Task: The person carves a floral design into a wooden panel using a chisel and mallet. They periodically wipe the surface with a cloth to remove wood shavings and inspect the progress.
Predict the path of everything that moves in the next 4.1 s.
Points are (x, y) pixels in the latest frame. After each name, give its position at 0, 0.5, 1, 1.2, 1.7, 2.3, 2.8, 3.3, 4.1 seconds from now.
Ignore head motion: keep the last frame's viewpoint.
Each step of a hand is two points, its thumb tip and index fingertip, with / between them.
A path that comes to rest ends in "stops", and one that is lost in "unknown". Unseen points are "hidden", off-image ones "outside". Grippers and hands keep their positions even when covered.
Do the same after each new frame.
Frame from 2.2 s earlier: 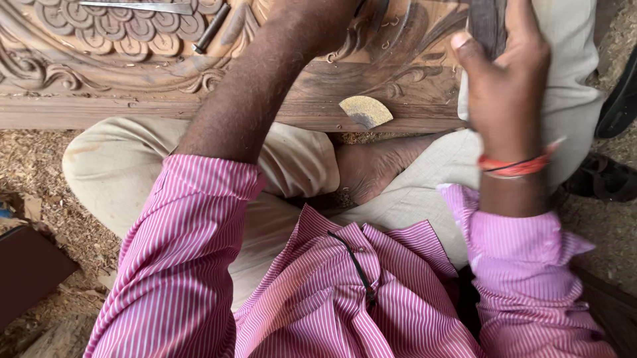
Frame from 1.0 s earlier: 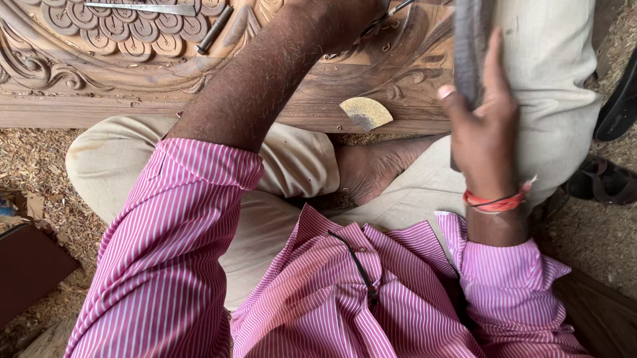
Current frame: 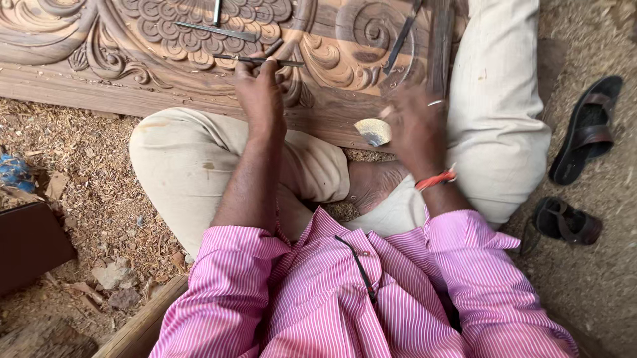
thin steel carving chisel: (259, 61) (266, 58) (270, 60) (274, 62) (278, 55) (282, 26) (294, 22) (295, 17) (288, 15)
fan-shaped abrasive disc piece: (373, 131) (409, 111) (402, 16) (396, 4) outside outside (318, 27) (291, 20) (296, 16)
left hand: (273, 61)/(267, 56) (270, 59)/(264, 53) (281, 67)/(274, 61) (283, 68)/(274, 60) (286, 59)/(277, 56) (291, 52)/(283, 47) (293, 47)/(279, 55) (289, 47)/(286, 49) (285, 44)/(279, 41)
right hand: (390, 119)/(402, 90) (404, 110)/(410, 102) (440, 43)/(440, 24) (429, 76)/(432, 61) (416, 101)/(460, 67) outside (332, 48)/(335, 24) (318, 53)/(311, 29) (321, 47)/(308, 24)

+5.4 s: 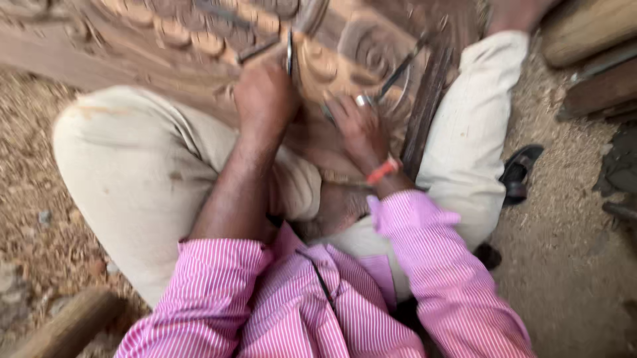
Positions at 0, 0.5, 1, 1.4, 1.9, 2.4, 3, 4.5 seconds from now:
thin steel carving chisel: (290, 54) (283, 53) (270, 50) (273, 52) (270, 52) (278, 55) (299, 79) (275, 75)
fan-shaped abrasive disc piece: (329, 109) (354, 89) (342, 35) (342, 44) (348, 23) (344, 53) (360, 115) (348, 142)
left hand: (283, 81)/(275, 81) (281, 84)/(272, 84) (281, 82)/(273, 77) (281, 83)/(272, 81) (282, 86)/(272, 81) (282, 82)/(274, 81) (304, 90)/(278, 90) (277, 47)/(274, 57)
right hand: (338, 116)/(328, 100) (364, 92)/(349, 81) (359, 63)/(346, 35) (359, 45)/(343, 35) (363, 36)/(359, 29) (353, 66)/(347, 45) (362, 120)/(360, 108) (351, 140)/(344, 133)

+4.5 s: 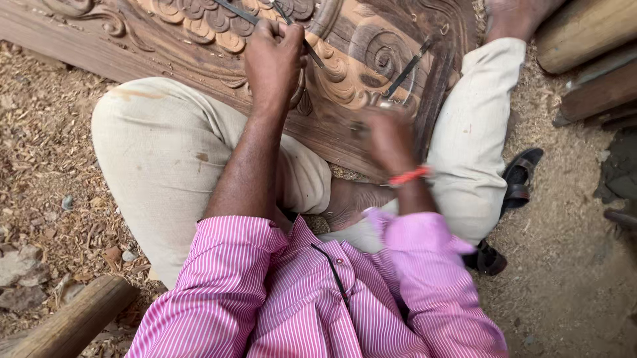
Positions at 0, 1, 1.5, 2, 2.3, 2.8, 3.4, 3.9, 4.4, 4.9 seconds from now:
thin steel carving chisel: (299, 36) (300, 33) (321, 48) (302, 67) stops
fan-shaped abrasive disc piece: (358, 127) (398, 57) stops
beige wiping cloth: hidden hidden hidden hidden (552, 190) (450, 179) (386, 167) (388, 175) (366, 156) (340, 85)
left hand: (294, 30)/(292, 41) (301, 64)/(282, 55) (328, 73)/(315, 52) (391, 174)/(380, 165) (412, 162)/(405, 149) (456, 172)/(432, 128) (386, 160)/(390, 163) (378, 168)/(380, 161) (362, 144)/(362, 157) (281, 19)/outside
right hand: (360, 127)/(355, 120) (495, 126)/(521, 108) (512, 101)/(560, 81) (494, 189)/(501, 179) (561, 209)/(570, 201) (469, 201)/(472, 174) (387, 200)/(420, 165) (396, 188)/(402, 162) (376, 175)/(381, 157) (363, 89)/(347, 79)

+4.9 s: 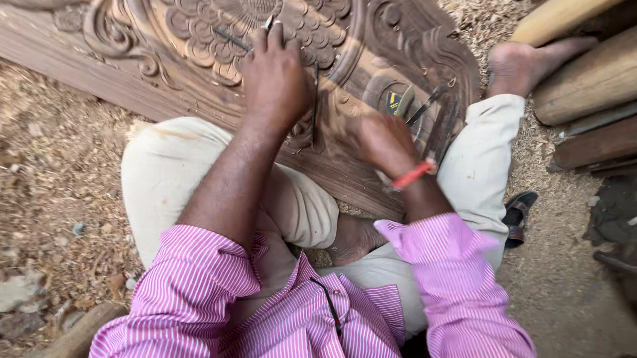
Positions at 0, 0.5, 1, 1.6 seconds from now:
beige wiping cloth: (343, 131) (397, 167) (424, 188) (374, 186)
left hand: (297, 76)/(288, 44) (312, 72)/(299, 43) (314, 78)/(304, 58) (310, 70)/(305, 54)
right hand: (363, 136)/(349, 127) (399, 169)/(392, 163) (425, 176)/(436, 171) (384, 174)/(383, 169)

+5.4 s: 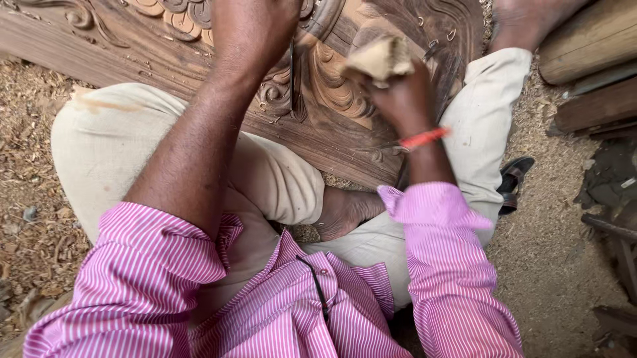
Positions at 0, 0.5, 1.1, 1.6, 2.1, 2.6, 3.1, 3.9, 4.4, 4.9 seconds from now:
beige wiping cloth: (378, 60) (414, 100) (397, 108) (384, 116) (396, 98) (407, 103) (435, 119) (370, 113) (364, 148) (404, 140)
right hand: (361, 72)/(378, 58) (403, 111)/(408, 104) (386, 111)/(395, 90) (377, 119)/(382, 107) (387, 107)/(394, 92) (398, 117)/(410, 110) (415, 120)/(425, 113) (358, 127)/(371, 112) (372, 146)/(379, 129) (390, 147)/(404, 126)

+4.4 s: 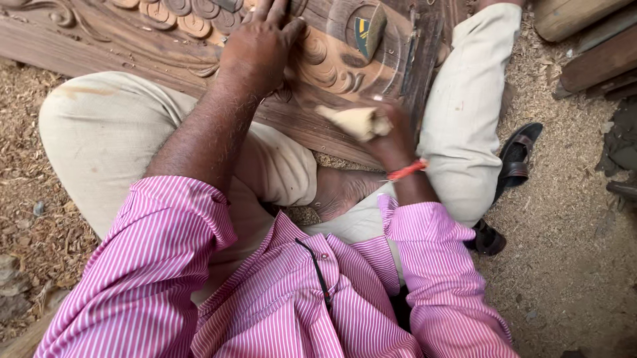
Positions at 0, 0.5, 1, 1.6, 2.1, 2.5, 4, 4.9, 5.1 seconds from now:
beige wiping cloth: (356, 121) (397, 109) (328, 104) (319, 79) (347, 104) (341, 123) (377, 138) (347, 38) (352, 34)
left hand: (277, 69)/(300, 13) (278, 74)/(299, 12) (276, 56)/(300, 19) (268, 59)/(292, 13) (269, 70)/(290, 14) (267, 60)/(291, 15) (283, 101)/(302, 15) (277, 62)/outside (277, 72)/outside
right hand: (364, 119)/(369, 100) (383, 118)/(395, 95) (335, 112)/(338, 86) (302, 84)/(314, 66) (350, 121)/(357, 106) (347, 127)/(344, 107) (380, 152)/(384, 142) (327, 53)/(339, 36) (335, 47)/(345, 43)

